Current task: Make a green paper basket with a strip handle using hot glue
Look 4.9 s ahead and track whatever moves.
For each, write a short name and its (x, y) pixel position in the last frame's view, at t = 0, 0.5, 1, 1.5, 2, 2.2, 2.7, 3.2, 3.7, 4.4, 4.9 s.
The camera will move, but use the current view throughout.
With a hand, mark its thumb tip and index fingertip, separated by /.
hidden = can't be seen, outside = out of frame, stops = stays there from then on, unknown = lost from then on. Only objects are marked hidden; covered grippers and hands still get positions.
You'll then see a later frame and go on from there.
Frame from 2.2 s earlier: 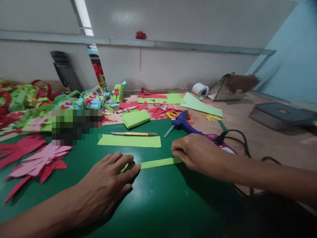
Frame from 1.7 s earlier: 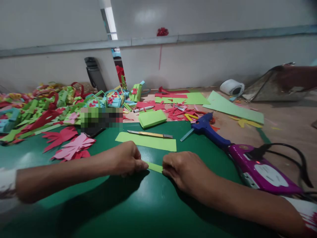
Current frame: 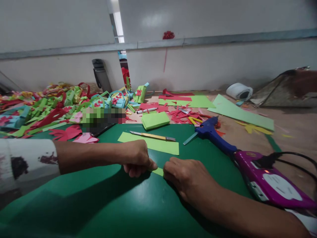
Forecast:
narrow folded green paper strip: (158, 171) (146, 166) (156, 169) (161, 163) (157, 157) (155, 154) (146, 187) (152, 173) (152, 172) (152, 165) (144, 168)
blue hot glue gun: (209, 128) (209, 128) (209, 128) (209, 128) (209, 128) (209, 128) (209, 128) (207, 127) (229, 115) (208, 158) (197, 158)
small pink paper scrap: hidden hidden hidden hidden hidden hidden hidden hidden hidden (187, 143) (181, 148)
left hand: (159, 170)/(143, 173) (137, 160)/(119, 163) (147, 179)/(146, 172) (152, 167)/(151, 171) (139, 157)/(132, 167) (137, 157)/(125, 164) (143, 157)/(140, 161) (147, 176)/(151, 165) (144, 177)/(152, 166) (145, 170)/(147, 171) (145, 156)/(149, 147)
right hand: (171, 173)/(172, 181) (170, 173)/(173, 181) (172, 178)/(168, 180) (166, 169)/(165, 168) (183, 159)/(184, 169) (184, 155)/(195, 168) (173, 163)/(180, 172) (208, 138)/(209, 130) (224, 119)/(227, 105) (197, 175)/(204, 175) (192, 180)/(187, 177)

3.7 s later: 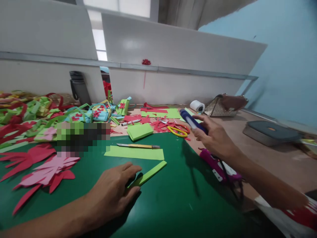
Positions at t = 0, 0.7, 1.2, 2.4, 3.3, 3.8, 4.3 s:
narrow folded green paper strip: (144, 178) (143, 172) (137, 175) stops
blue hot glue gun: (193, 123) (185, 155) (179, 157) (172, 165) (173, 136) (173, 144) (175, 141)
small pink paper scrap: hidden (170, 147) (166, 152) (157, 156) (149, 141) (156, 141) (145, 139)
left hand: (137, 185)/(143, 173) (137, 178)/(139, 180) (138, 164)/(140, 155) (157, 162)/(154, 156) (153, 139)/(149, 144) (162, 139)/(153, 143) (149, 137)/(140, 134)
right hand: (191, 127)/(191, 117) (180, 170)/(184, 170) (178, 173)/(173, 174) (171, 185)/(171, 183) (164, 147)/(163, 151) (164, 154)/(161, 144) (167, 149)/(165, 143)

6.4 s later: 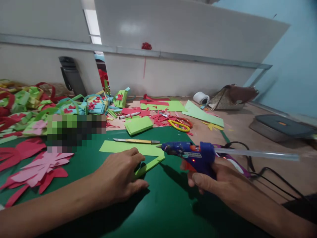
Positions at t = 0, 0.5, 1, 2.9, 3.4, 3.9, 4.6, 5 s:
blue hot glue gun: (194, 155) (191, 170) (184, 177) (195, 165) (196, 166) (196, 165) (196, 166) (191, 170)
left hand: (145, 180)/(144, 166) (141, 167)/(141, 173) (141, 168)/(142, 173) (139, 172)/(140, 177) (138, 172)/(140, 178) (135, 173)/(142, 176) stops
right hand: (189, 169)/(189, 175) (192, 188)/(191, 182) (190, 199)/(189, 200) (202, 189)/(200, 184) (202, 191)/(198, 187) (202, 190)/(202, 185) (205, 194)/(203, 191) (194, 191)/(202, 195)

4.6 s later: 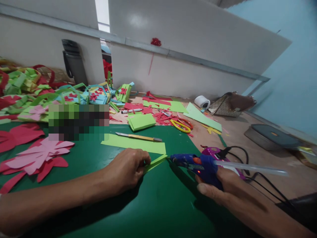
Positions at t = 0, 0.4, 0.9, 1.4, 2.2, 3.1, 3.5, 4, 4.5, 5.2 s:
narrow folded green paper strip: (151, 165) (150, 166) (150, 166) (152, 164) (159, 170) (167, 169) (165, 170) (165, 169) (152, 182) (150, 177)
blue hot glue gun: (198, 167) (194, 170) (188, 177) (189, 165) (192, 146) (189, 145) (189, 144) (187, 144) (186, 144) (205, 138)
left hand: (138, 169)/(146, 172) (139, 168)/(145, 172) (139, 168)/(144, 173) (144, 168)/(145, 174) (163, 207)/(155, 174) (172, 208)/(167, 171) (180, 205)/(168, 170) (171, 198)/(169, 174) (145, 205)/(150, 195) (146, 205)/(159, 177)
right hand: (206, 193)/(203, 191) (197, 190)/(203, 194) (190, 202)/(195, 204) unknown

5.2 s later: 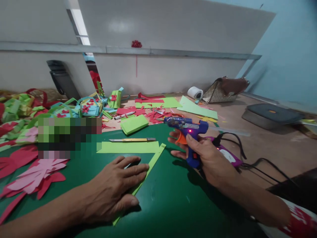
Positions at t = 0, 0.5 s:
blue hot glue gun: (189, 130) (190, 176)
left hand: (140, 205)/(153, 176) (134, 170)/(150, 163)
right hand: (183, 134)/(176, 131) (192, 198)/(204, 221)

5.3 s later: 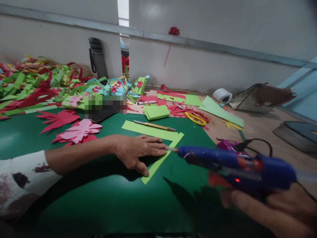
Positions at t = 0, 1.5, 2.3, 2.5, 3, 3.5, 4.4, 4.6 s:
narrow folded green paper strip: (161, 159) (164, 166) (170, 165) (163, 169) (156, 171) (161, 166) (200, 152) (189, 150)
blue hot glue gun: hidden (190, 131) (193, 130) (191, 131) (188, 131) (186, 131) (257, 116) (257, 116)
left hand: (150, 177)/(173, 155) (137, 203)/(167, 185) (162, 186)/(174, 168) (162, 176)/(182, 167) (151, 173)/(173, 167) (134, 201)/(153, 191) (185, 171)/(195, 160) (172, 141)/(170, 138)

